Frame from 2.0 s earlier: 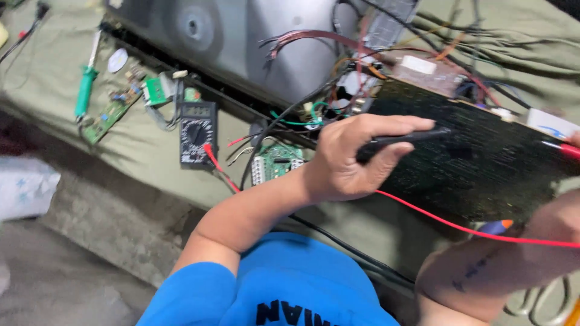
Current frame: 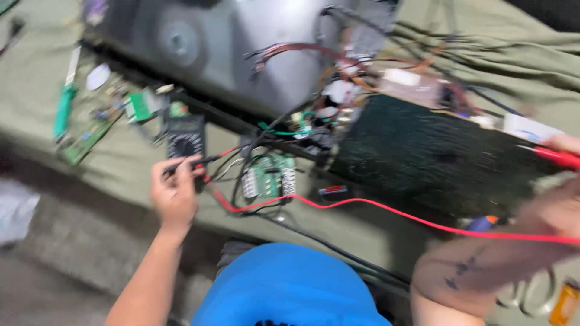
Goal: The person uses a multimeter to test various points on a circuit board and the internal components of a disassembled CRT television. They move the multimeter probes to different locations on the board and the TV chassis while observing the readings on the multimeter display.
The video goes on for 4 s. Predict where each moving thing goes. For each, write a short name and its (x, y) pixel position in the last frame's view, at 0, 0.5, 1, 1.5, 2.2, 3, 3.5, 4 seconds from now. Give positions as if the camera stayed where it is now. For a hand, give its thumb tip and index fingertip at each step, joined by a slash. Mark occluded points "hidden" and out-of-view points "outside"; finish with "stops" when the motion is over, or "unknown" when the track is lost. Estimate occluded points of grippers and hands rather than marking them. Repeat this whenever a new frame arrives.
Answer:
black multimeter probe: (195, 163) (243, 158) (388, 120) (428, 89) (459, 66) (458, 68) (453, 63) (451, 64)
red multimeter probe: (556, 157) outside outside outside outside outside outside outside
large dark green circuit board: (435, 165) (453, 168) (478, 173) (467, 172) stops
left hand: (186, 167)/(180, 162) (218, 169)/(206, 158) (383, 128)/(374, 103) (423, 81)/(432, 30) (463, 63)/outside (461, 62)/outside (458, 59)/outside (454, 57)/outside
right hand: (551, 169)/(555, 147) outside outside outside outside outside outside outside

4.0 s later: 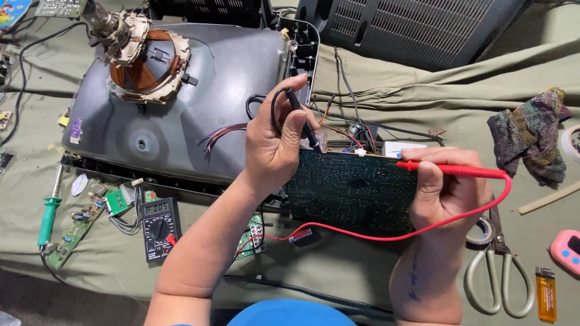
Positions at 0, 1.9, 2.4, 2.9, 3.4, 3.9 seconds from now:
black multimeter probe: (304, 120) (305, 117) (300, 115) (292, 119) (291, 123) (288, 123)
left hand: (304, 115)/(301, 81) (312, 112)/(300, 80) (305, 111)/(295, 79) (295, 114)/(290, 86) (295, 117)/(288, 90) (287, 118)/(282, 90)

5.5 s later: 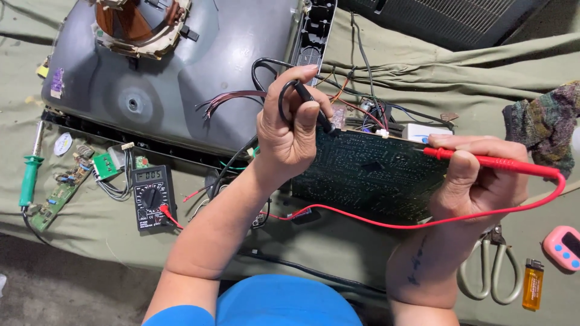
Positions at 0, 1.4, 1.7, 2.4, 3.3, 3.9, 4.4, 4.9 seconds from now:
black multimeter probe: (314, 109) (330, 103) (320, 105) (351, 141) (433, 125) (428, 139) (424, 147) (424, 153)
red multimeter probe: (485, 161) hidden (455, 153) (527, 163) (524, 169) (519, 171) stops
large dark green circuit board: (365, 174) hidden (372, 173) (379, 174) (380, 175) stops
left hand: (317, 103)/(310, 70) (342, 105)/(326, 72) (330, 104)/(319, 70) (364, 150)/(335, 114) (431, 129)/(454, 98) (428, 141)/(451, 115) (432, 153)/(448, 133) (435, 158)/(450, 141)

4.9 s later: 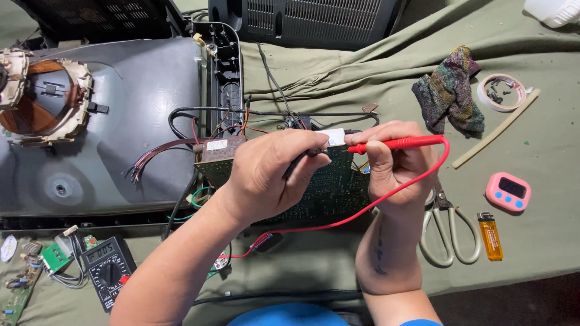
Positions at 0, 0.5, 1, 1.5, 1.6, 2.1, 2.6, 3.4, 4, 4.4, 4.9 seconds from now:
black multimeter probe: (308, 153) (299, 157) (281, 138) (290, 133) (291, 133) (283, 134) (282, 154) (286, 160) (289, 160) stops
red multimeter probe: (396, 144) (388, 146) (391, 147) (394, 147) (393, 149) (386, 152) (379, 157) (365, 158) stops
large dark green circuit board: (290, 186) (311, 181) (314, 179) (288, 187) (283, 191) (276, 191) (276, 191) (279, 188) stops
left hand: (324, 154)/(319, 138) (317, 159)/(312, 144) (294, 147)/(299, 136) (301, 148)/(301, 141) (299, 146)/(301, 141) (296, 143)/(292, 137) (302, 160)/(295, 155) (306, 170)/(300, 159) (307, 173)/(304, 157) (308, 173)/(302, 161) (307, 170)/(300, 157)
right hand: (369, 141)/(374, 141) (362, 145)/(361, 142) (360, 146)/(369, 145) (368, 145)/(370, 142) (368, 148)/(373, 144) (364, 145)/(370, 147) (351, 161)/(358, 154) (334, 168)/(344, 155) stops

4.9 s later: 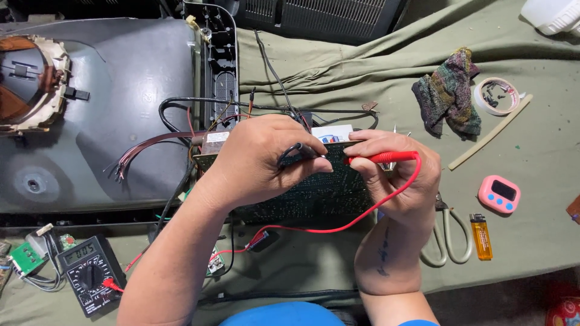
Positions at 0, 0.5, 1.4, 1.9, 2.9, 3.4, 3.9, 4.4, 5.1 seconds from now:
black multimeter probe: (308, 152) (307, 150) (308, 147) (309, 150) hidden hidden (323, 148) (306, 141) (300, 140)
red multimeter probe: (384, 157) (386, 155) (382, 155) (387, 158) hidden hidden (379, 152) (414, 157) (393, 157)
large dark green circuit board: (292, 184) (292, 183) (292, 182) (294, 184) hidden hidden (319, 183) (301, 185) (299, 190)
left hand: (324, 167)/(318, 153) (323, 162)/(315, 152) (324, 161)/(316, 149) (325, 165)/(319, 151) (348, 163)/(335, 146) (349, 155)/(334, 141) (331, 160)/(321, 148) (326, 151)/(321, 147) (321, 150)/(316, 150)

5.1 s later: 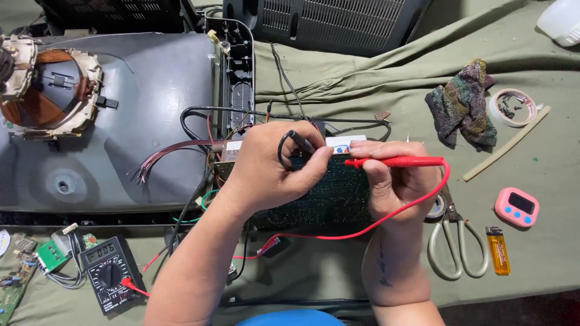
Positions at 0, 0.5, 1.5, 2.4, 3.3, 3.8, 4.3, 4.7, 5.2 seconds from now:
black multimeter probe: (304, 144) (299, 136) (307, 144) (309, 149) (309, 146) (305, 149) (294, 148) (300, 147) (305, 162)
large dark green circuit board: (304, 192) (304, 191) (304, 192) (305, 193) (305, 193) (303, 195) (315, 185) (306, 191) (321, 192)
left hand: (324, 154)/(319, 154) (321, 145)/(317, 150) (330, 155)/(322, 153) (338, 161)/(325, 157) (337, 158)/(324, 155) (332, 160)/(321, 155) (327, 160)/(319, 155) (328, 159)/(317, 155) (312, 174)/(306, 165)
right hand: (369, 164)/(379, 153) (362, 164)/(374, 154) (373, 165)/(382, 156) (374, 166)/(384, 156) (369, 163)/(380, 158) (369, 164)/(372, 157) (357, 163)/(368, 157) (360, 162)/(367, 158) (399, 161)/(385, 154)

